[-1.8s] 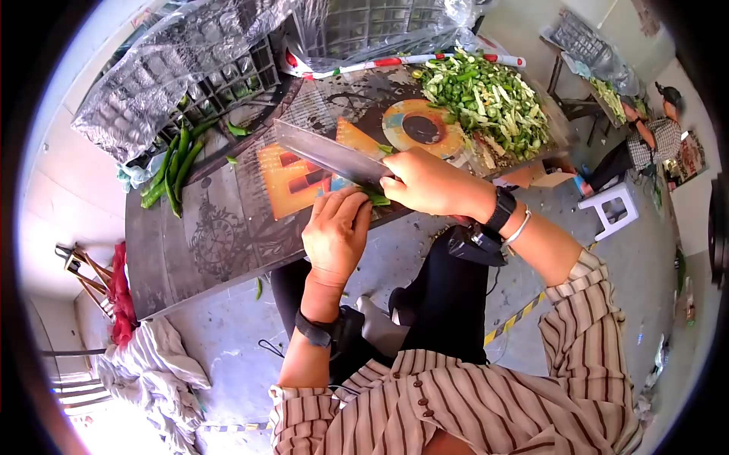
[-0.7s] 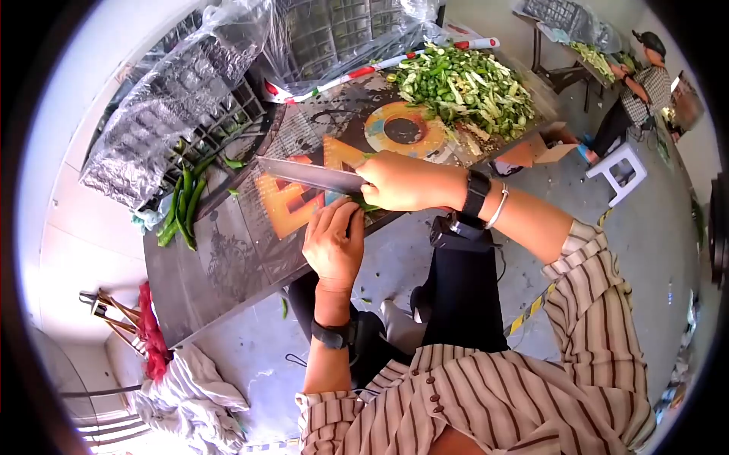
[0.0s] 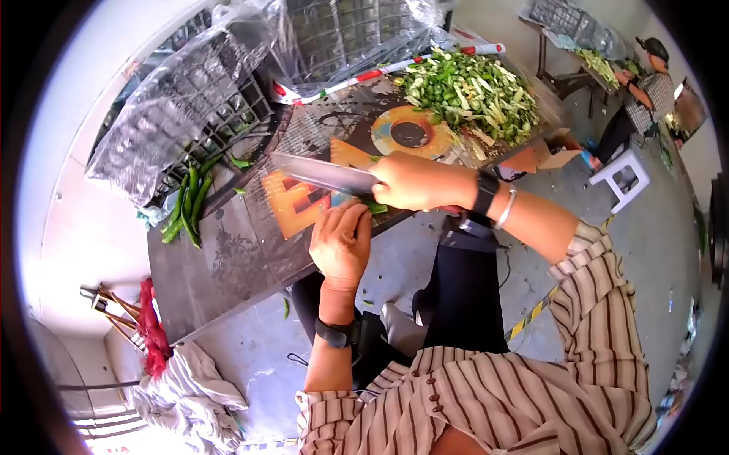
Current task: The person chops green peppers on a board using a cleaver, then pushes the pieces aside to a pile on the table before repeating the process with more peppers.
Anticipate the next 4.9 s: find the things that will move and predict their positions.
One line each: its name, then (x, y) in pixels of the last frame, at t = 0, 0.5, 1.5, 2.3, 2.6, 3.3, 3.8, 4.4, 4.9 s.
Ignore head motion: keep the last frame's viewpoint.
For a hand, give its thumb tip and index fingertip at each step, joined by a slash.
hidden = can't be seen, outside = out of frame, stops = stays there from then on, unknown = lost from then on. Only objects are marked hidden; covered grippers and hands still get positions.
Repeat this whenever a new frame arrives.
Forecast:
cleaver with dark red handle: (334, 176) (344, 173) (346, 177) (343, 179) (341, 177) (345, 177) (349, 180) (344, 185) (340, 176)
left hand: (366, 214)/(364, 209) (370, 214)/(368, 210) (367, 215)/(366, 209) (367, 217)/(365, 213) (363, 217)/(364, 211) (322, 154)/(307, 125) (330, 148)/(330, 147) (325, 159)/(322, 147) (359, 213)/(357, 197)
right hand: (375, 190)/(393, 194) (384, 191)/(399, 195) (391, 196)/(404, 193) (382, 193)/(398, 197) (381, 191)/(394, 197) (383, 191)/(386, 192) (378, 192)/(392, 197) (377, 198)/(392, 203) (380, 191)/(393, 195)

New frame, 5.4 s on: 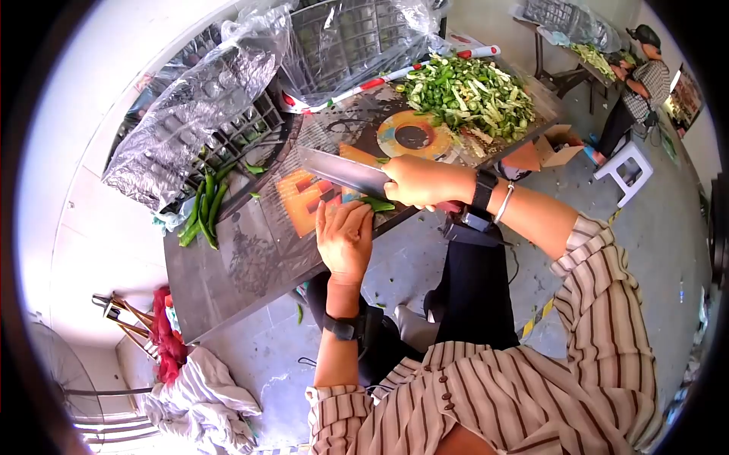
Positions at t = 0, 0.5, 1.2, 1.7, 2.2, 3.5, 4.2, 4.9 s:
cleaver with dark red handle: (353, 174) (371, 158) (354, 174) (351, 182) (358, 156) (349, 156) (368, 148) (508, 162)
right hand: (389, 190)/(399, 195) (406, 179)/(413, 183) (393, 190)/(408, 190) (391, 194)/(404, 192) (392, 175)/(402, 179) (382, 174)/(389, 176) (399, 169)/(407, 173) (520, 190)/(521, 201)

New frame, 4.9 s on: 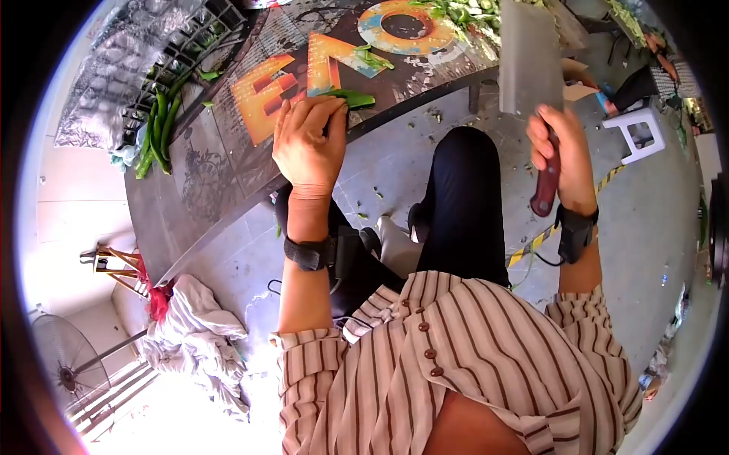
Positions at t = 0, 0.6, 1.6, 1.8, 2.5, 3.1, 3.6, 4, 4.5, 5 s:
cleaver with dark red handle: (532, 68) (570, 142) (565, 150) (565, 149) (574, 159) (568, 170) (575, 166) (575, 153) (578, 136) (583, 171)
right hand: (544, 105)/(544, 119) (572, 173)/(572, 186) (566, 179)/(565, 191) (565, 179)/(564, 188) (575, 187)/(574, 201) (568, 198)/(565, 208) (574, 197)/(569, 205) (577, 180)/(573, 190) (582, 162)/(579, 171) (583, 200)/(578, 208)

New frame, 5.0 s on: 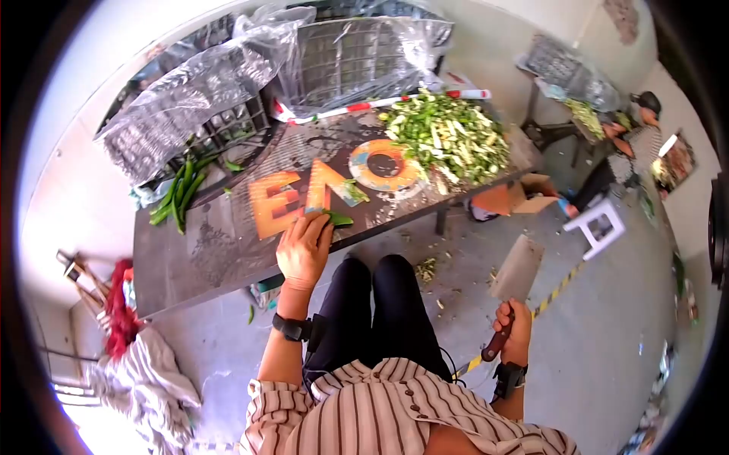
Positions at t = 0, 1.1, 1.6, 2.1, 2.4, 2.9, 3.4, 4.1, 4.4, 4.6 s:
cleaver with dark red handle: (516, 274) (466, 235) (366, 189) (378, 154) (354, 172) (332, 180) (330, 186) (320, 196) stops
right hand: (516, 297)/(512, 304) (471, 266)/(467, 270) (387, 216)/(400, 223) (402, 182)/(408, 195) (391, 197)/(408, 203) (372, 205)/(378, 195) (367, 207)/(372, 199) (363, 215)/(365, 203) stops

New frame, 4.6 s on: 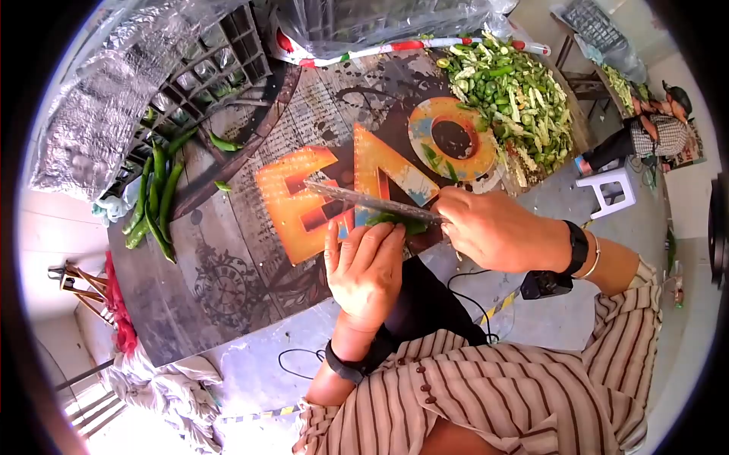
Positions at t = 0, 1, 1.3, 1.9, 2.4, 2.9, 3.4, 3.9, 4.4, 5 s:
cleaver with dark red handle: (379, 204) (386, 166) (384, 198) (378, 200) (373, 197) (371, 195) (372, 196) (375, 180) (429, 150) (399, 188)
right hand: (448, 237)/(450, 221) (441, 206)/(448, 194) (447, 230)/(453, 215) (443, 232)/(448, 219) (440, 228)/(447, 219) (431, 226)/(442, 215) (428, 229)/(434, 221) (419, 208)/(426, 199) (469, 189)/(481, 184) (451, 221)/(460, 209)

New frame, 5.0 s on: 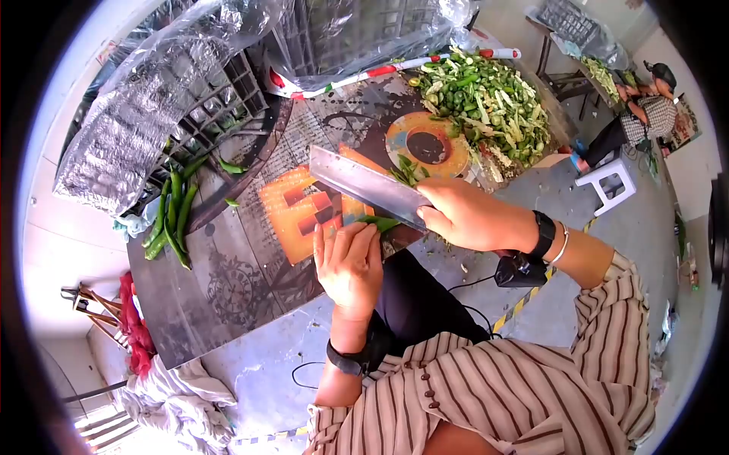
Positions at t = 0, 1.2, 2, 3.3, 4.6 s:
cleaver with dark red handle: (374, 190) (356, 201) (340, 201) (375, 162) (364, 163)
green pepper piece: (379, 224) (369, 224) (364, 224) (371, 219) (376, 218)
left hand: (373, 234)/(372, 228) (368, 240)/(366, 229) (361, 239)/(355, 227) (362, 237)/(359, 230) (374, 230)/(371, 223)
right hand: (421, 213)/(430, 203) (408, 219)/(418, 210) (399, 220)/(405, 212) (420, 191)/(427, 186) (408, 187)/(414, 176)

